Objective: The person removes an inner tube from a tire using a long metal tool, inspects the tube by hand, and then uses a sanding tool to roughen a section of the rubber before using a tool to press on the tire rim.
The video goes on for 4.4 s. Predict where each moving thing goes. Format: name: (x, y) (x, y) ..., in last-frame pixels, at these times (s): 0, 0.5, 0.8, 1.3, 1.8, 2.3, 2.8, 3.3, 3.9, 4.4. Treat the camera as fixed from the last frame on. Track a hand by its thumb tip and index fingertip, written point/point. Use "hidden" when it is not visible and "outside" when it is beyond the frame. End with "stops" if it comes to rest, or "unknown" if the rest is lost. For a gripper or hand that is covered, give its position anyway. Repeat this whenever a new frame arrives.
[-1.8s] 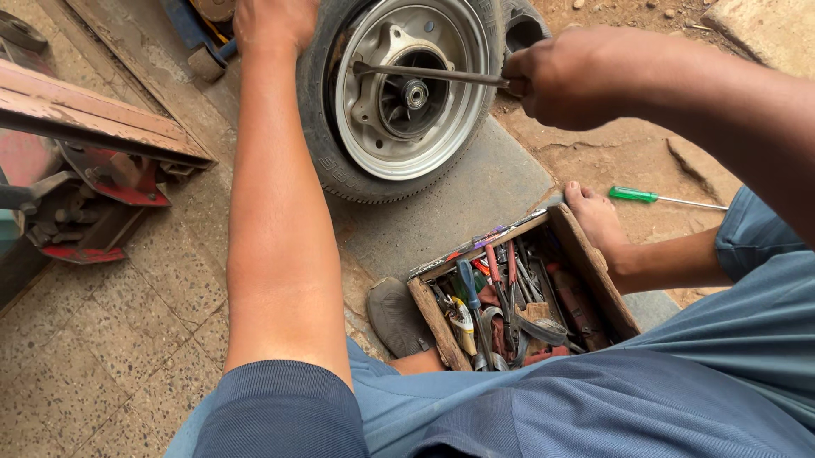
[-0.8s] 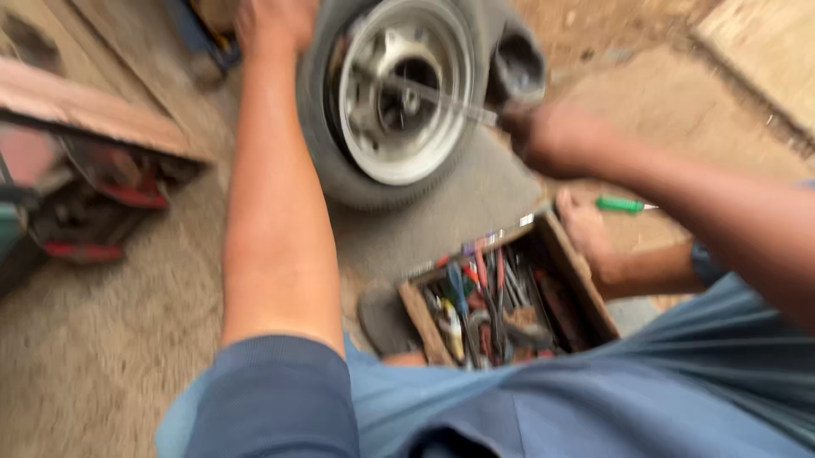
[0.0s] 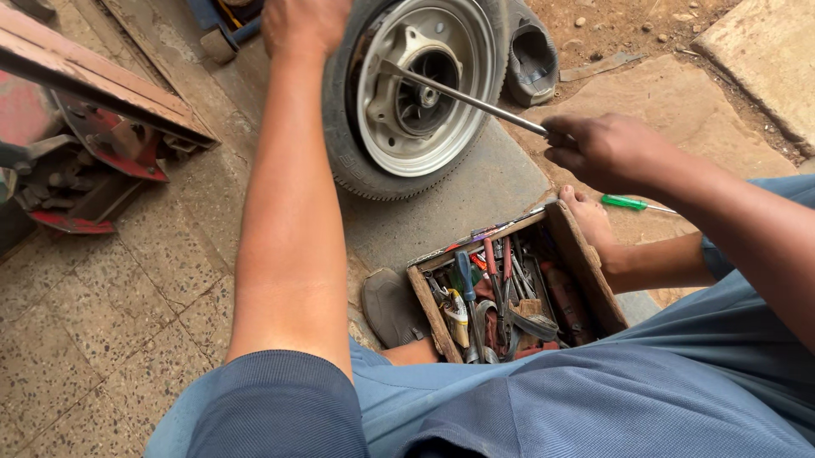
small tire on silver rim: (418, 87) (434, 81) (439, 82) (447, 82) (449, 84) (447, 83) (455, 84) stops
long metal tool with reddish-brown handle: (490, 109) (564, 119) (595, 98) (605, 54) (588, 86) (595, 76) (585, 67) (566, 87) (623, 69) (607, 94)
left hand: outside outside outside outside outside outside (490, 12)/outside outside (502, 1)/outside (494, 3)/outside
right hand: (551, 155)/(550, 128) (637, 177)/(633, 141) (677, 161)/(679, 118) (689, 85)/(688, 66) (658, 128)/(655, 95) (660, 114)/(659, 79) (652, 92)/(645, 75) (629, 131)/(633, 105) (691, 114)/(699, 79) (658, 149)/(662, 121)

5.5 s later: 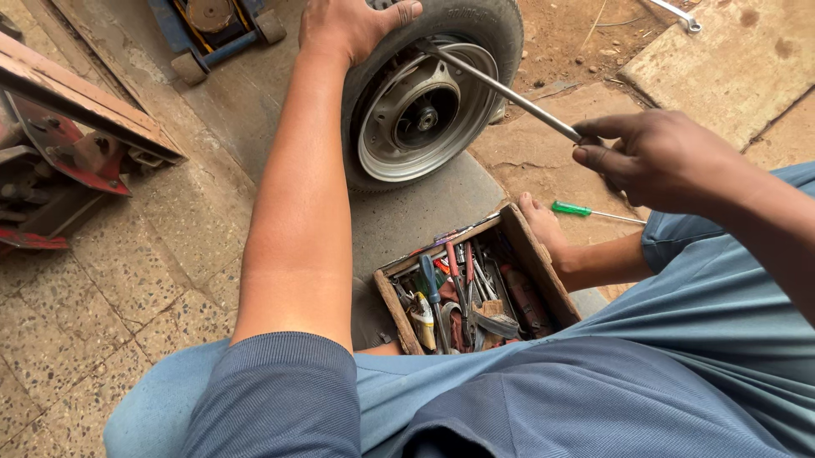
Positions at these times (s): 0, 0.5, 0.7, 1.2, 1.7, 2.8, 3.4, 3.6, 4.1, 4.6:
small tire on silver rim: (418, 87) (420, 87) (415, 85) (404, 79) (405, 80) (425, 80) (434, 80) stops
long metal tool with reddish-brown handle: (535, 109) (525, 101) (490, 127) (456, 124) (467, 133) (484, 125) (517, 111) (537, 104) (591, 57) (536, 119)
left hand: (421, 10)/(375, 5) (423, 10)/(374, 7) (398, 10)/(367, 23) (393, 60)/(411, 69) (356, 64)/(392, 67) (408, 68)/(415, 93) (426, 78)/(430, 73) (437, 74)/(440, 68) (436, 76)/(442, 67) (433, 79)/(436, 73)
right hand: (574, 152)/(582, 137) (571, 142)/(572, 128) (526, 185)/(532, 175) (480, 185)/(487, 174) (488, 191)/(495, 183) (523, 182)/(532, 175) (560, 146)/(566, 130) (584, 146)/(598, 136) (672, 59)/(665, 69) (581, 164)/(590, 156)

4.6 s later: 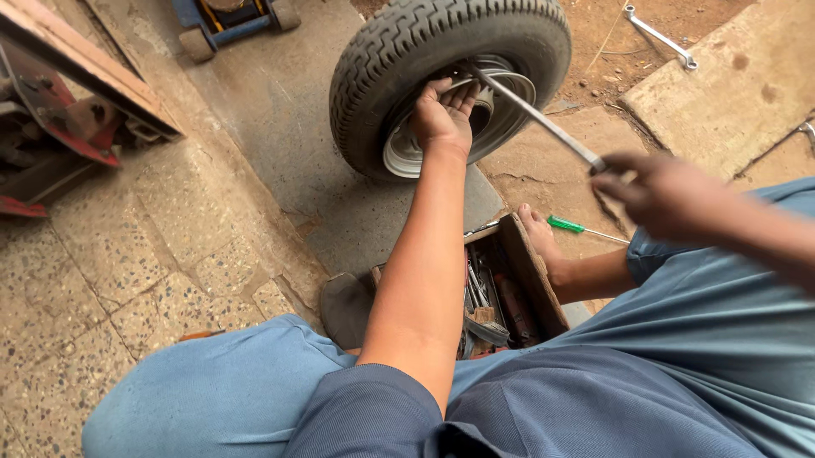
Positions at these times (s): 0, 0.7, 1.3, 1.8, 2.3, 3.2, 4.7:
small tire on silver rim: (450, 81) (443, 80) (423, 88) (431, 76) (434, 76) (429, 45) (383, 139)
long metal tool with reddish-brown handle: (560, 134) (608, 160) (502, 302) (474, 272) stops
black rubber inner tube: hidden hidden (528, 31) (534, 24) (544, 39) (574, 88) (478, 103)
left hand: (444, 82)/(447, 76) (420, 77)/(429, 77) (410, 79)/(417, 92) (369, 89)/(334, 126) outside/(315, 16) outside (269, 16)/(253, 39)
right hand: (587, 183)/(593, 177) (649, 212)/(653, 203) (540, 304)/(519, 295) (561, 71)/(559, 91) (559, 71)/(512, 106) unknown

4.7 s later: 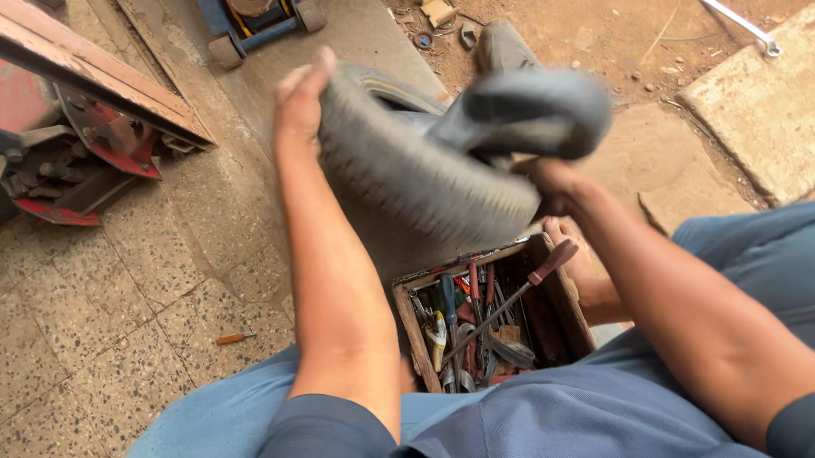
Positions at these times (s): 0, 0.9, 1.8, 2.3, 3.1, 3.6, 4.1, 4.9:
small tire on silver rim: (420, 153) (477, 124) (537, 107) (526, 103) (525, 102) (475, 98) (457, 95) (442, 97)
black rubber inner tube: (522, 114) (560, 177) (605, 189) (590, 185) (588, 186) (544, 173) (499, 181) (494, 169)
left hand: (307, 42)/(294, 57) (421, 45)/(415, 55) (499, 75)/(493, 97) (474, 42)/(482, 79) (481, 63)/(480, 91) (439, 37)/(430, 60) (420, 33)/(411, 61) (400, 41)/(390, 69)
right hand: (509, 161)/(497, 171) (489, 133)/(486, 117) (533, 85)/(547, 87) (526, 70)/(539, 59) (547, 38)/(526, 34) (535, 33)/(466, 66) (485, 57)/(440, 62) (463, 74)/(419, 85)

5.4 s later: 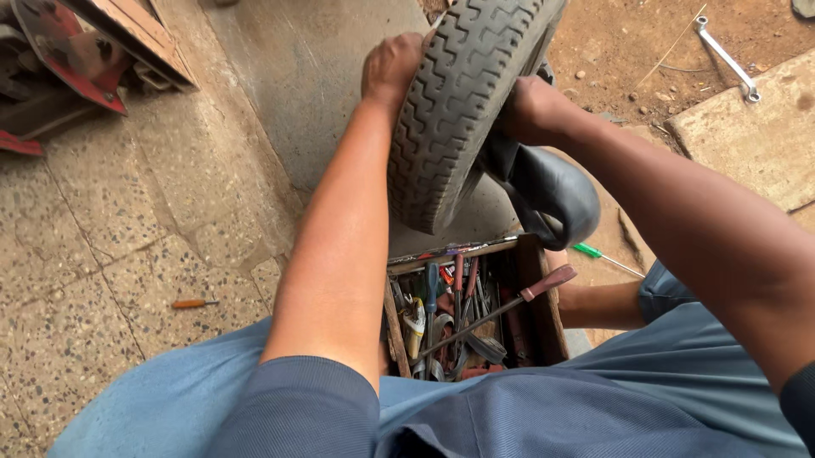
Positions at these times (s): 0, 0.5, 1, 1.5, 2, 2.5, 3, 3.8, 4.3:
small tire on silver rim: (471, 102) (418, 98) (413, 144) (492, 188) stops
black rubber inner tube: (545, 184) (640, 144) (665, 123) (507, 141) (386, 135) (507, 158) (556, 112) (572, 112) (583, 130)
left hand: (429, 37)/(414, 58) (310, 5)/(318, 20) (324, 111)/(318, 126) outside/(484, 33) (308, 125)/(349, 12) (414, 132)/(471, 19) (467, 74)/(488, 25) (493, 104)/(484, 85) (524, 159)/(499, 138)
right hand: (491, 125)/(489, 109) (689, 142)/(707, 124) (768, 113)/(762, 98) (532, 264)/(491, 220) (454, 232)/(421, 187) (530, 64)/(474, 94) (598, 57)/outside outside outside

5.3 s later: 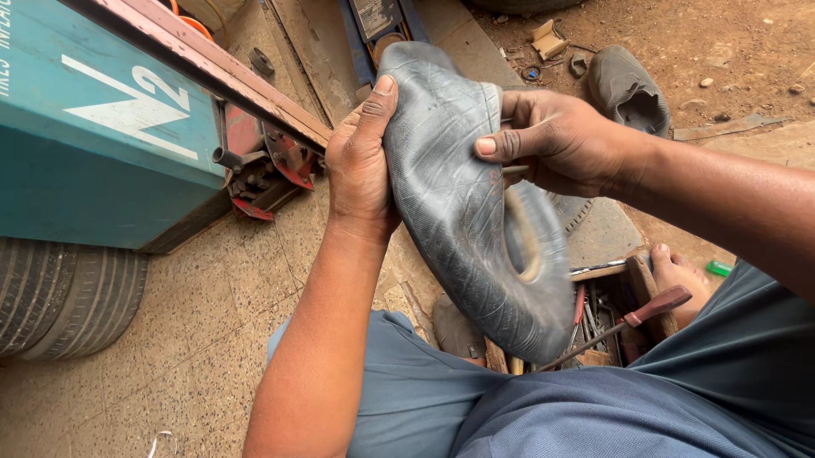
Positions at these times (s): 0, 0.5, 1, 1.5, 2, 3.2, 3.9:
black rubber inner tube: (478, 204) (472, 179) (489, 153) (510, 186) (506, 198) (514, 216) (515, 196)
left hand: (381, 83)/(417, 84) (374, 89)/(423, 79) (440, 165)/(450, 122) (475, 213)/(495, 171) (493, 247)/(504, 193) (500, 277)/(515, 218) (487, 263)/(511, 218)
right hand: (480, 145)/(450, 128) (490, 141)/(461, 116) (499, 163)/(471, 120) (536, 173)/(501, 146) (550, 190)/(503, 162) (528, 177)/(501, 170) (540, 173)/(513, 162)

